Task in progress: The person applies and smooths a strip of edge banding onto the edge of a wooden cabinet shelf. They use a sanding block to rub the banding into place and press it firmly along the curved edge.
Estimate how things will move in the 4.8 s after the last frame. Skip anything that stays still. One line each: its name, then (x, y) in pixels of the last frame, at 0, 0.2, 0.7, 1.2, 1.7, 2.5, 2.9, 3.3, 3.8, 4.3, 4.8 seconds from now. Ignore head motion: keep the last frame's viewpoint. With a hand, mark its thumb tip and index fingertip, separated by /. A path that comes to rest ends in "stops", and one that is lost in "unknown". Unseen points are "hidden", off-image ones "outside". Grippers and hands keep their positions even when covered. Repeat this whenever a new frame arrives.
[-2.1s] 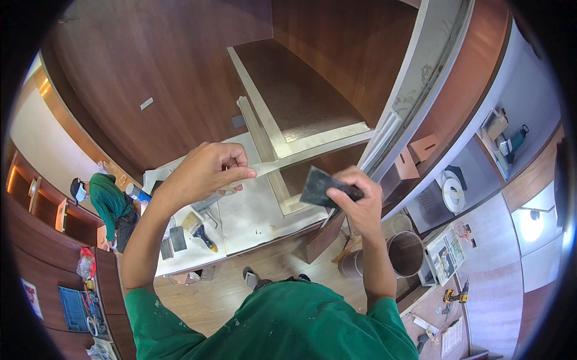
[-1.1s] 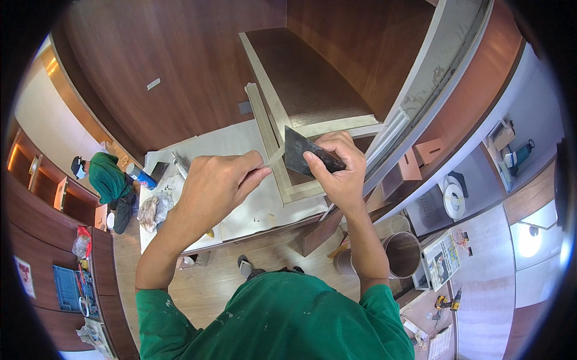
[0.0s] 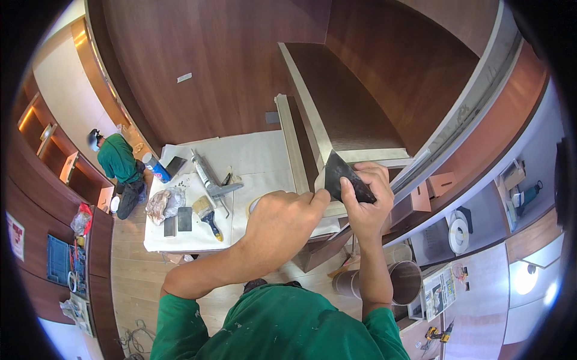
dark rectangular scraper blade: (344, 179) (345, 177) (342, 177) (341, 177) (340, 176) (342, 177) (344, 219) (265, 240) (268, 223) stops
roll of cream masking tape: (260, 209) (246, 207) (217, 201) (217, 202) (218, 203) (278, 206) (256, 233) (236, 258) (232, 263) (256, 252) (281, 256)
left hand: (323, 208)/(309, 207) (318, 201)/(304, 201) (300, 183)/(284, 182) (303, 187)/(289, 186) (304, 188)/(290, 187) (318, 223)/(322, 216) (321, 266)/(313, 260) (248, 253)/(244, 254) (243, 253)/(240, 252) (265, 255)/(261, 238) (286, 256)/(288, 232)
right hand: (342, 180)/(351, 177) (344, 179)/(352, 177) (341, 179)/(349, 176) (341, 179)/(349, 176) (341, 179)/(350, 175) (339, 178)/(347, 175) (341, 217)/(348, 208) (262, 234)/(264, 225) (256, 223)/(254, 218) (279, 233)/(282, 231) (328, 227)/(333, 224)

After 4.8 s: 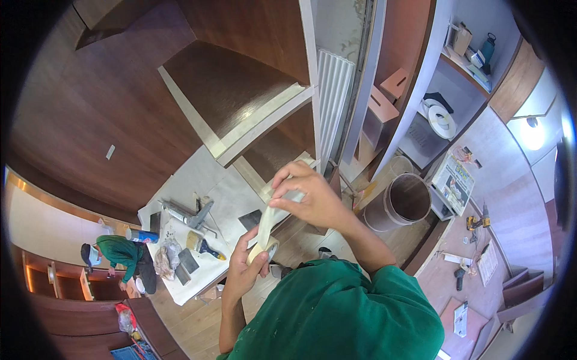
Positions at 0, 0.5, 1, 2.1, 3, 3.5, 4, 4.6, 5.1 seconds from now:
roll of cream masking tape: (261, 252) (204, 197) (214, 204) (198, 185) stops
left hand: (264, 250)/(255, 226) (229, 193)/(226, 192) (227, 191)/(215, 181) (211, 170)/(207, 175) stops
right hand: (275, 206)/(279, 201) (306, 136)/(308, 132) (301, 115)/(303, 113) (303, 98)/(306, 96) (300, 98)/(304, 96) (300, 99)/(305, 97) (300, 99)/(304, 97) (301, 100)/(315, 101) (259, 145)/(267, 144)

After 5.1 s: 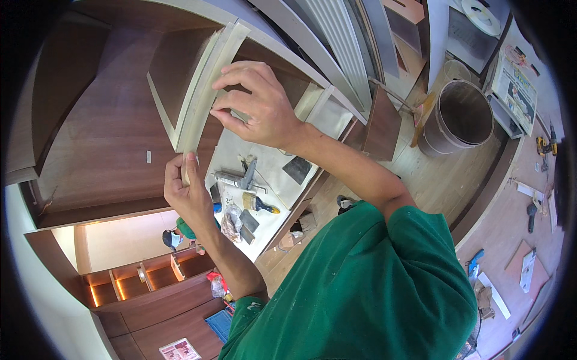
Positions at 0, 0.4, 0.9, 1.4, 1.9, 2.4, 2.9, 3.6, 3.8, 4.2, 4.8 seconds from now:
dark rectangular scraper blade: (297, 169) (297, 169) (297, 169) (297, 169) (297, 169) (297, 169) (297, 169) (315, 168) (321, 168) (337, 168) (258, 92)
roll of cream masking tape: (186, 172) (186, 173) (186, 171) (185, 173) (185, 173) (187, 174) (191, 173) (202, 161) (197, 161) (197, 161) (190, 162)
left hand: (190, 153)/(193, 159) (189, 153)/(193, 159) (189, 153)/(193, 158) (188, 154)/(193, 159) (187, 153)/(192, 159) (188, 155)/(193, 161) (194, 152)/(197, 158) (205, 145)/(208, 146) (205, 143)/(208, 144) (204, 145)/(208, 146) (198, 147)/(203, 147)

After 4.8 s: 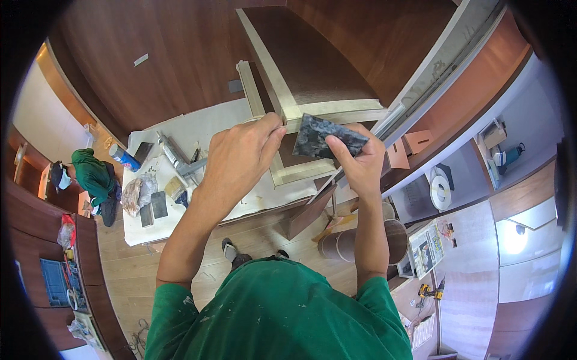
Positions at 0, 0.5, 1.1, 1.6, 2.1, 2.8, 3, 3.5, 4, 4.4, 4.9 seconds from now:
dark rectangular scraper blade: (326, 139) (315, 133) (315, 133) (315, 133) (316, 134) (314, 137) (314, 136) (311, 137) (310, 130) (333, 164) (286, 197)
roll of cream masking tape: (252, 129) (250, 127) (250, 127) (250, 127) (250, 127) (248, 132) (245, 131) (241, 134) (242, 138) (240, 219) (223, 253)
right hand: (328, 141)/(331, 138) (315, 137)/(321, 128) (314, 136)/(320, 128) (314, 136)/(319, 129) (314, 136)/(321, 128) (312, 138)/(321, 133) (312, 140)/(320, 135) (309, 141)/(316, 137) (308, 138)/(316, 135) (328, 169)/(334, 165) (282, 195)/(286, 195)

